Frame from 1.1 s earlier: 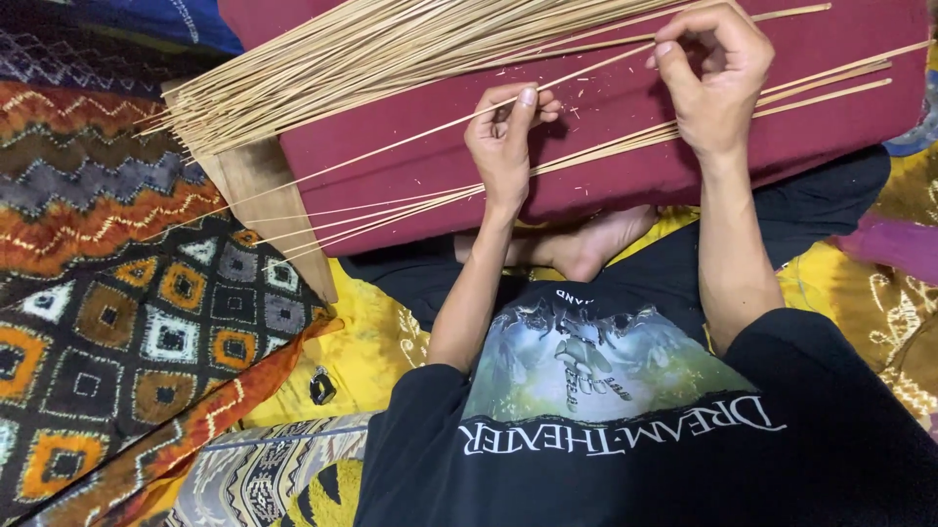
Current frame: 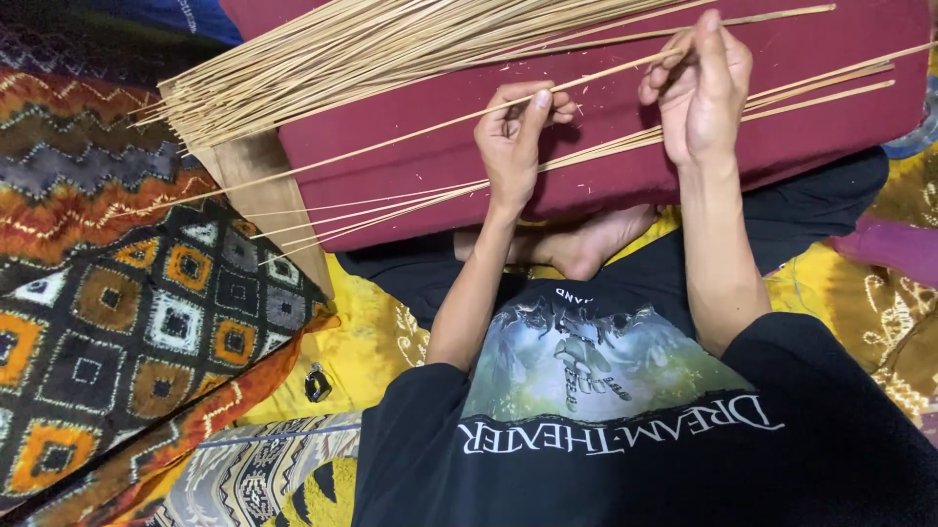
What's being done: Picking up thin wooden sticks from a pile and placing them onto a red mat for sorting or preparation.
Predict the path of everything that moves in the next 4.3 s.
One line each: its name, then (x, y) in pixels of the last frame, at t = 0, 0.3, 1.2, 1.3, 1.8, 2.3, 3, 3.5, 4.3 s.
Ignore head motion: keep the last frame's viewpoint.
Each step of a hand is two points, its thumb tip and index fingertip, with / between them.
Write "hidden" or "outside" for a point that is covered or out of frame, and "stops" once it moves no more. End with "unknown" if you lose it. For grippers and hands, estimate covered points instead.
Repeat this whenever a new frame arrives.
left hand: (546, 99)/(548, 83) (544, 98)/(547, 84) (541, 97)/(544, 82) (541, 97)/(544, 81) (550, 101)/(550, 83) (539, 99)/(540, 85) (534, 100)/(536, 85) (547, 99)/(550, 85) (342, 204)/(385, 231)
right hand: (713, 25)/(679, 52) (690, 48)/(677, 50) (674, 50)/(678, 48) (670, 50)/(677, 40) (677, 40)/(681, 46) (664, 51)/(668, 52) (682, 51)/(659, 67) (719, 37)/(668, 33) (933, 70)/(910, 64)

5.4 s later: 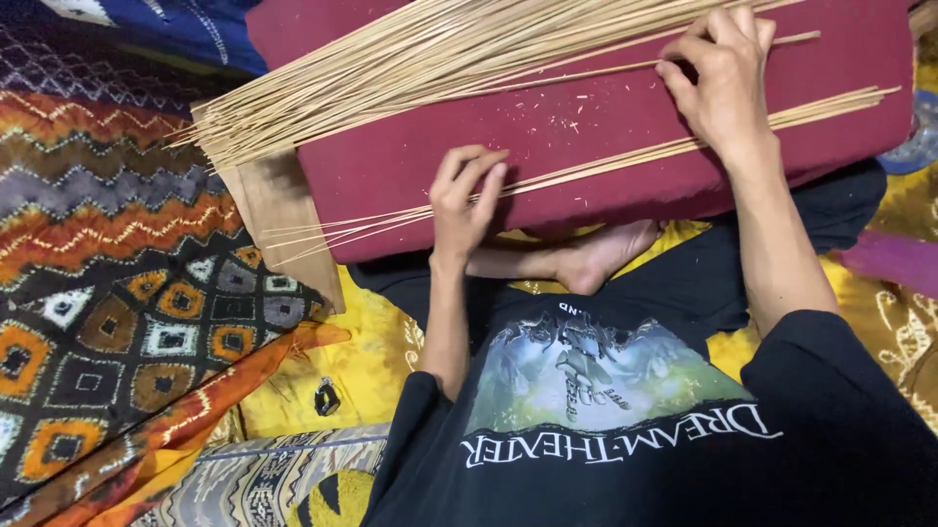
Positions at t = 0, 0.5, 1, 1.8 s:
thin wooden stick: (506, 88) (378, 53) (389, 141) (405, 140)
left hand: (503, 166)/(506, 154) (563, 157)/(565, 129) (465, 113)/(473, 109) (521, 104)/(525, 94)
right hand: (656, 64)/(663, 56) (685, 27)/(687, 12) (651, 75)/(660, 58) (604, 81)/(616, 63)

